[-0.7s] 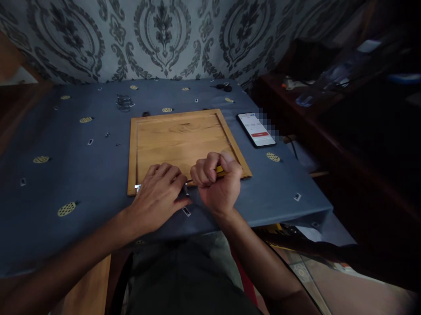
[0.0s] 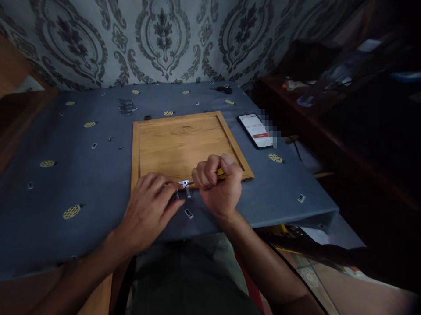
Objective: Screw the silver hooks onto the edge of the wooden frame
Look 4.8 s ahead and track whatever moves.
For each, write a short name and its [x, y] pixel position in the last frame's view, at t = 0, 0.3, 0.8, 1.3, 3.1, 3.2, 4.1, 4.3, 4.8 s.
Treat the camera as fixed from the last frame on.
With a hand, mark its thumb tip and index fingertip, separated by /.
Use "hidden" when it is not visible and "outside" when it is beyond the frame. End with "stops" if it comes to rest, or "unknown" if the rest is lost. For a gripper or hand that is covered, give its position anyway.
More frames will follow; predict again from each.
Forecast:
small metal screw: [120, 148] [120, 148] [120, 148] [120, 148] [186, 180] [186, 180] hidden hidden hidden
left hand: [181, 195]/[179, 189] [191, 201]/[180, 187] [164, 178]/[162, 173] [110, 151]/[115, 148] [183, 177]/[184, 181] [184, 176]/[183, 180] [184, 179]/[185, 183] [184, 181]/[187, 184] [188, 199]/[178, 188]
right hand: [222, 143]/[219, 184] [222, 143]/[219, 184] [215, 147]/[217, 185] [216, 145]/[214, 185] [220, 143]/[217, 184] [220, 143]/[217, 184] [220, 147]/[217, 185] [218, 148]/[217, 185] [221, 145]/[217, 185]

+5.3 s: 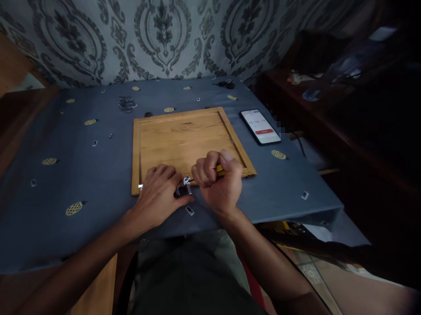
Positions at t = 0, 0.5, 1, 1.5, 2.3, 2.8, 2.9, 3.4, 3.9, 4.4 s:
yellow and black screwdriver: [218, 171] [216, 171] [223, 171] [222, 162] [198, 154] [184, 158] [185, 159] [189, 159] [188, 161] [208, 162]
right hand: [226, 136]/[218, 182] [226, 136]/[217, 182] [222, 142]/[226, 183] [225, 130]/[224, 173] [214, 121]/[198, 155] [181, 149]/[182, 150] [179, 149]/[188, 150] [185, 158]/[189, 149] [181, 166]/[187, 159] [204, 158]/[211, 155]

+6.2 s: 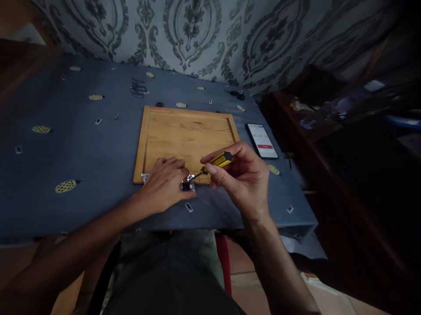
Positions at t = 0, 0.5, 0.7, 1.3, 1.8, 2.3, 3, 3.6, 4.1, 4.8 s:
yellow and black screwdriver: [216, 163] [215, 165] [215, 162] [216, 164] [217, 164] [218, 164] [230, 162] [222, 162] [217, 159] [215, 160]
right hand: [202, 166]/[220, 163] [204, 167]/[216, 161] [213, 163]/[212, 146] [214, 165]/[211, 152] [217, 165]/[214, 148] [217, 164]/[216, 147] [232, 156]/[242, 155] [220, 155]/[229, 156] [217, 158]/[216, 144] [207, 162]/[215, 154]

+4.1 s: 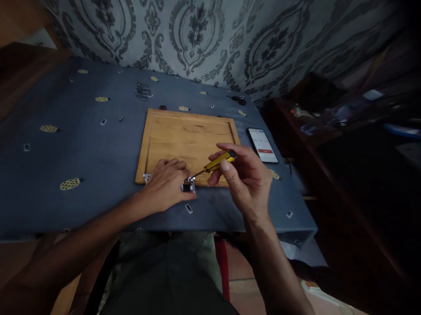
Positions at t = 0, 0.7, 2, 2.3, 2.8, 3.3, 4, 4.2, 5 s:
yellow and black screwdriver: [218, 162] [216, 163] [215, 164] [227, 164] [226, 168] [224, 168] [218, 171] [216, 172] [214, 170]
right hand: [218, 161]/[217, 147] [208, 164]/[216, 157] [214, 165]/[213, 151] [230, 160]/[233, 153] [227, 164]/[229, 158] [224, 165]/[226, 157] [219, 172]/[217, 155] [212, 173]/[219, 166] [212, 172]/[212, 155]

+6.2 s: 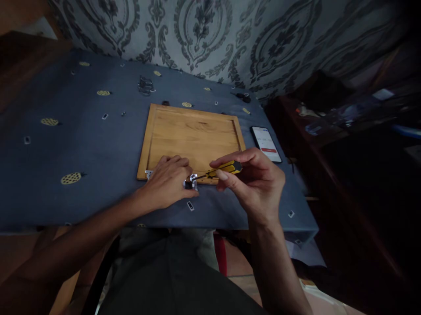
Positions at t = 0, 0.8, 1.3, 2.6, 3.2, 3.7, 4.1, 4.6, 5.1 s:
yellow and black screwdriver: [222, 170] [235, 164] [228, 165] [219, 166] [219, 165] [231, 169] [226, 168] [221, 170] [220, 169]
right hand: [211, 172]/[223, 165] [235, 160]/[239, 156] [224, 159]/[228, 157] [212, 168]/[217, 160] [207, 165]/[220, 161] [232, 163]/[239, 163] [225, 163]/[231, 163] [218, 168]/[221, 158] [215, 168]/[223, 160]

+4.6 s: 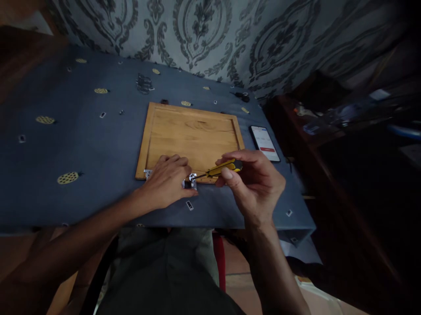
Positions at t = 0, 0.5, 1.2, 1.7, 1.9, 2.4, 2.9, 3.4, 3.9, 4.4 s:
yellow and black screwdriver: [221, 169] [220, 168] [219, 168] [228, 164] [224, 165] [219, 164] [219, 163] [220, 162] [218, 163] [240, 159]
right hand: [218, 167]/[221, 157] [215, 167]/[223, 159] [210, 168]/[221, 165] [231, 158]/[231, 158] [225, 159]/[225, 159] [217, 164]/[221, 155] [212, 167]/[218, 154] [215, 162]/[218, 153] [208, 162]/[218, 159] [254, 154]/[249, 145]

